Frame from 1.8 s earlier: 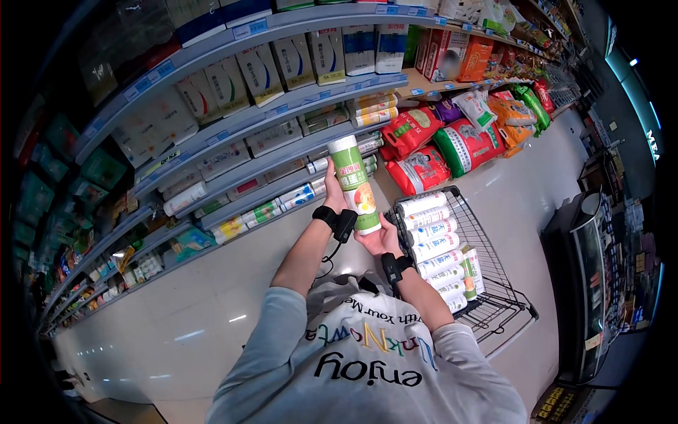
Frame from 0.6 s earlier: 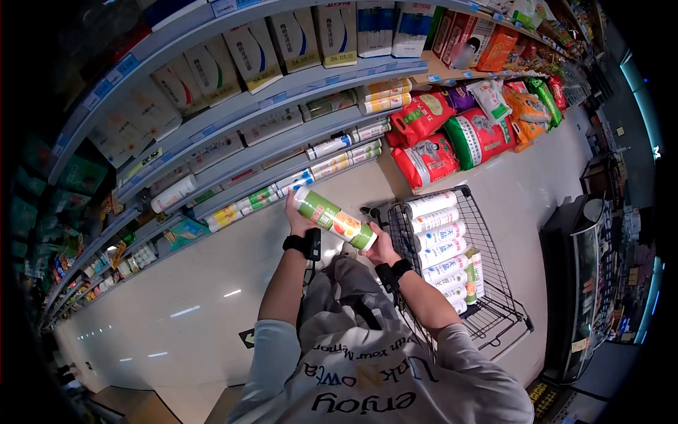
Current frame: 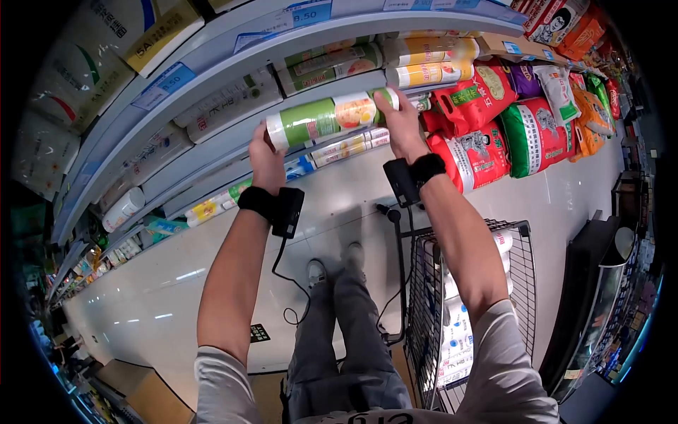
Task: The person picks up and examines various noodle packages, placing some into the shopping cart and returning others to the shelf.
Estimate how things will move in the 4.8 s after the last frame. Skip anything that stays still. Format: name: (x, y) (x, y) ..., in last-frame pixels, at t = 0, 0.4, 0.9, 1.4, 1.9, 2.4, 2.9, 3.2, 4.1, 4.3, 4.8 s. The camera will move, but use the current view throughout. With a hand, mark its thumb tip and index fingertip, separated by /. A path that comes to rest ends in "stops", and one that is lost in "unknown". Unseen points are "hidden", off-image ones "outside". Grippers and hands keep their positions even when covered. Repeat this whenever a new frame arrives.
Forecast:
green noodle roll with fruit picture: (332, 118) (342, 89) stops
green noodle roll with fruit picture: (493, 339) (493, 339) (493, 339) (493, 339) (493, 336) (487, 333) (484, 337) (496, 332) (361, 340) (307, 360) (283, 371)
left hand: (263, 120)/(276, 115) (308, 103)/(307, 97) (346, 199)/(343, 182) (498, 313)/(497, 302) (520, 335)/(516, 325) (516, 330)/(514, 320) (511, 325)/(505, 316) (533, 320)/(530, 312) (276, 379)/(350, 358) (200, 385)/(266, 379) (162, 396)/(217, 405)
right hand: (376, 93)/(383, 85) (381, 91)/(389, 72) (417, 191)/(410, 182) (505, 328)/(505, 319) (493, 357)/(495, 354) (497, 347)/(492, 358) (503, 353)/(493, 359) (503, 352)/(498, 351) (412, 386)/(374, 381) (363, 418)/(326, 403) (341, 412)/(303, 401)

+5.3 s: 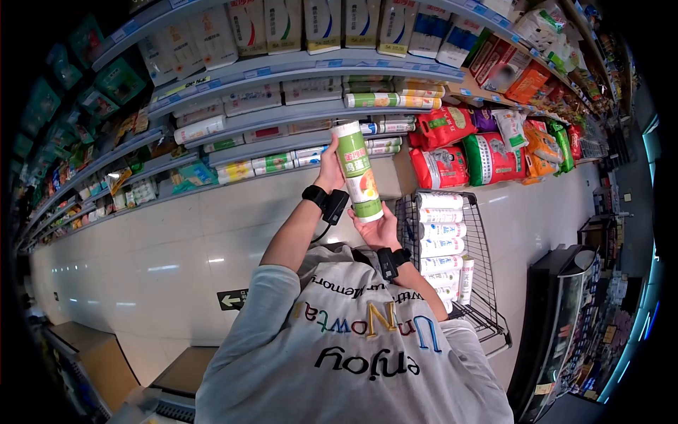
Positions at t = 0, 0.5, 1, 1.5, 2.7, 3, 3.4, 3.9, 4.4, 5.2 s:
green noodle roll with fruit picture: (358, 172) (356, 174) (366, 143) (374, 88) stops
wire shopping cart: (456, 267) (456, 267) (456, 267) (456, 267) (456, 267) (456, 267) (449, 263) (447, 257) (440, 257) (434, 215)
left hand: (334, 131)/(358, 135) (317, 134)/(339, 138) (344, 123)/(346, 128) (363, 87)/(362, 84) (310, 195)/(311, 193) (286, 191)/(286, 189) (318, 195)/(318, 195) (294, 200)/(296, 199) (317, 198)/(317, 198) (368, 220)/(368, 220)
right hand: (383, 198)/(362, 195) (393, 187)/(374, 189) (393, 138)/(390, 140) (394, 92)/(399, 86) (340, 195)/(337, 193) (353, 181)/(353, 180) (405, 195)/(414, 195) (405, 194)/(417, 194) (379, 203)/(388, 203) (414, 239)/(416, 235)

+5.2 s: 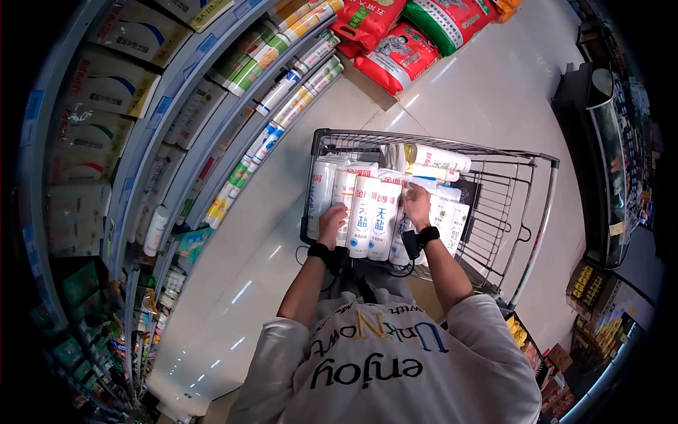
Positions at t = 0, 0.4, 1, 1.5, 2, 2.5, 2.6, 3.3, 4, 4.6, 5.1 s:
white noodle roll with green lettering: (441, 160) (441, 160) (400, 54) (395, 45) (352, 72) (181, 273) (159, 306) (147, 290) (212, 202) (208, 128) (211, 125)
left hand: (343, 209)/(345, 204) (348, 205)/(350, 196) (378, 121)/(374, 117) (374, 92)/(364, 94) (328, 98)/(316, 105) (151, 203)/(168, 186) (119, 232)/(133, 203) unknown
right hand: (408, 192)/(409, 185) (392, 179)/(400, 167) (424, 99)/(434, 95) (420, 81)/(426, 88) (398, 83)/(393, 88) (275, 181)/(267, 184) (247, 210)/(239, 210) (208, 254)/(198, 245) (222, 174)/(230, 155) (226, 120)/(218, 108) (304, 141)/(296, 136)

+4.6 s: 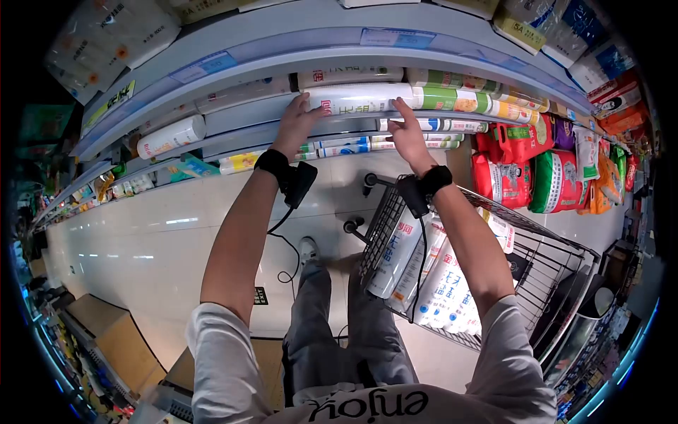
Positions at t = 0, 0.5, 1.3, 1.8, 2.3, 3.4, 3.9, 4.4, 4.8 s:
white noodle roll with blue lettering: (394, 254) (394, 254) (392, 241) (398, 258) (405, 250) (261, 248) (248, 248) (261, 228) (251, 204)
left hand: (324, 105)/(310, 94) (386, 237)/(389, 228) (402, 278)/(389, 258) (391, 261)/(391, 258) (360, 267)/(385, 267) (222, 276)/(260, 271) (217, 277)/(251, 272) (215, 243)/(238, 240) (198, 211)/(204, 206)
right hand: (390, 120)/(393, 98) (436, 221)/(433, 210) (406, 213)/(405, 204) (422, 259)/(426, 240) (476, 294)/(479, 233) unknown

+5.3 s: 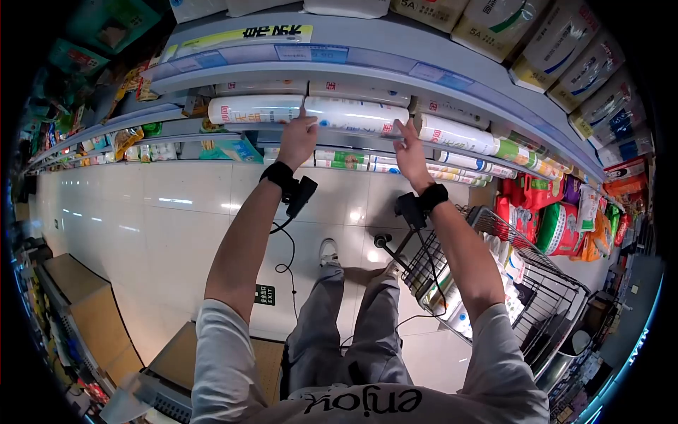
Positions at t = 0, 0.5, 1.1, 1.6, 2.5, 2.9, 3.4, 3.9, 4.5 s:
white noodle roll with blue lettering: (476, 306) (476, 306) (476, 306) (478, 299) (484, 304) (499, 295) (564, 306) (537, 322) (536, 310)
left hand: (315, 125)/(312, 107) (356, 232)/(360, 226) (463, 290)/(464, 288) (464, 304)/(465, 299) (455, 295)/(454, 293) (446, 271)/(459, 272) (475, 291)/(504, 279) (455, 301)/(486, 290) (461, 299)/(488, 290)
right hand: (397, 140)/(399, 118) (409, 224)/(403, 208) (487, 275)/(498, 259) (493, 266)/(497, 259) (512, 289)/(516, 280) (556, 269)/(550, 256) (647, 258)/(624, 218) (633, 275)/(605, 256) (625, 269)/(603, 250)

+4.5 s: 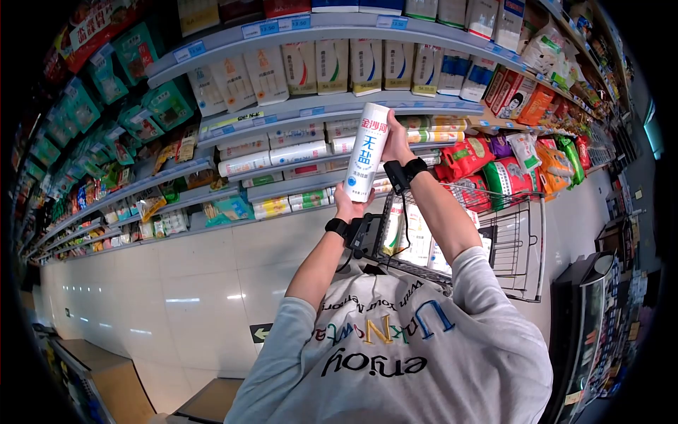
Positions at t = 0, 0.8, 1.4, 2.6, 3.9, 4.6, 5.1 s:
white noodle roll with blue lettering: (367, 153) (322, 205) (296, 144) stops
white noodle roll with blue lettering: (441, 242) (441, 242) (441, 242) (441, 242) (435, 202) (365, 167) (369, 164)
left hand: (345, 178)/(361, 173) (291, 201)/(297, 207) (278, 142)/(268, 140) (433, 235)/(428, 240) (410, 210)/(418, 219) (342, 184)/(352, 187) (345, 183)/(357, 186)
right hand: (393, 107)/(371, 113) (342, 183)/(342, 187) (313, 143)/(319, 136) (445, 233)/(449, 229) (444, 180)/(441, 181) (396, 119)/(370, 129) (402, 115)/(375, 124)

